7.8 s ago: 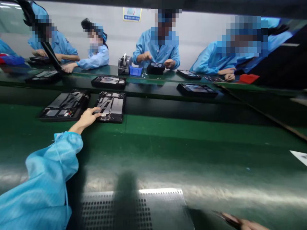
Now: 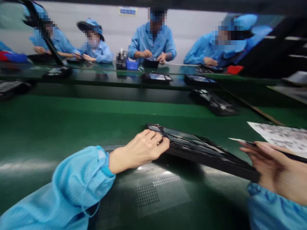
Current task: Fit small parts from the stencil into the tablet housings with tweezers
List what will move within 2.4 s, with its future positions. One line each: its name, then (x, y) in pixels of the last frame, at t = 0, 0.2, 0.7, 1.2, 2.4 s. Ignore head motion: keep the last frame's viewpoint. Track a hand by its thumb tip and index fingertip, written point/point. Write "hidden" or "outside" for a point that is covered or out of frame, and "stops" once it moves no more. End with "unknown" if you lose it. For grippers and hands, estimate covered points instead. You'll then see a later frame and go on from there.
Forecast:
black tweezers: hidden (300, 186) (191, 193) (192, 192) (264, 179)
open black tablet housing: (199, 150) (199, 153) (188, 155) (188, 156) (200, 153)
left hand: (158, 143)/(164, 140) (167, 158)/(170, 155) (165, 171)/(167, 170) (166, 173)/(168, 171) (170, 167)/(174, 160)

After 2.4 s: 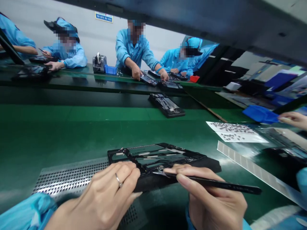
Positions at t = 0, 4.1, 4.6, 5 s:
black tweezers: (209, 182) hidden (154, 173) (159, 170)
open black tablet housing: (162, 163) (42, 101) stops
left hand: (132, 186)/(141, 173) (100, 128)/(98, 123) (95, 126)/(95, 123) (101, 138)/(102, 131)

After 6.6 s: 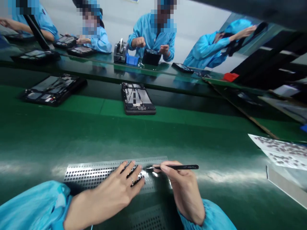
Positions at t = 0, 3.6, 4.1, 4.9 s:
left hand: (126, 187)/(144, 179) outside/(220, 205) outside/(228, 214) outside/(302, 210)

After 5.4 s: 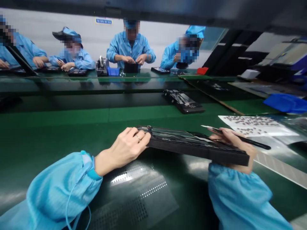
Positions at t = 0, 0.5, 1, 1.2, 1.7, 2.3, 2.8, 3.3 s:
black tweezers: (237, 137) (195, 198) (171, 198) (170, 197) (189, 191) (237, 184) stops
open black tablet housing: (192, 144) (168, 154) (161, 152) (160, 152) (163, 153) hidden hidden hidden
left hand: (147, 140)/(149, 134) (155, 171)/(156, 172) (156, 174)/(156, 177) (156, 175)/(156, 178) (154, 171)/(155, 173) (158, 176)/(160, 164) stops
right hand: (218, 127)/(221, 129) (174, 194)/(173, 191) (154, 198)/(153, 199) (153, 198)/(154, 199) (171, 191)/(172, 191) (196, 170)/(203, 171) (193, 171)/(198, 173) (193, 171)/(199, 170)

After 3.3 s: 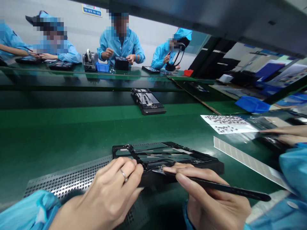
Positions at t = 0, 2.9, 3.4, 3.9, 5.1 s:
black tweezers: (213, 184) hidden (151, 159) (133, 162) (128, 110)
open black tablet housing: (167, 162) (49, 108) (55, 105) (40, 106) (40, 106)
left hand: (140, 181)/(145, 168) (53, 105)/(51, 102) (78, 120)/(76, 115) (94, 184)/(113, 172) (91, 131)/(94, 120)

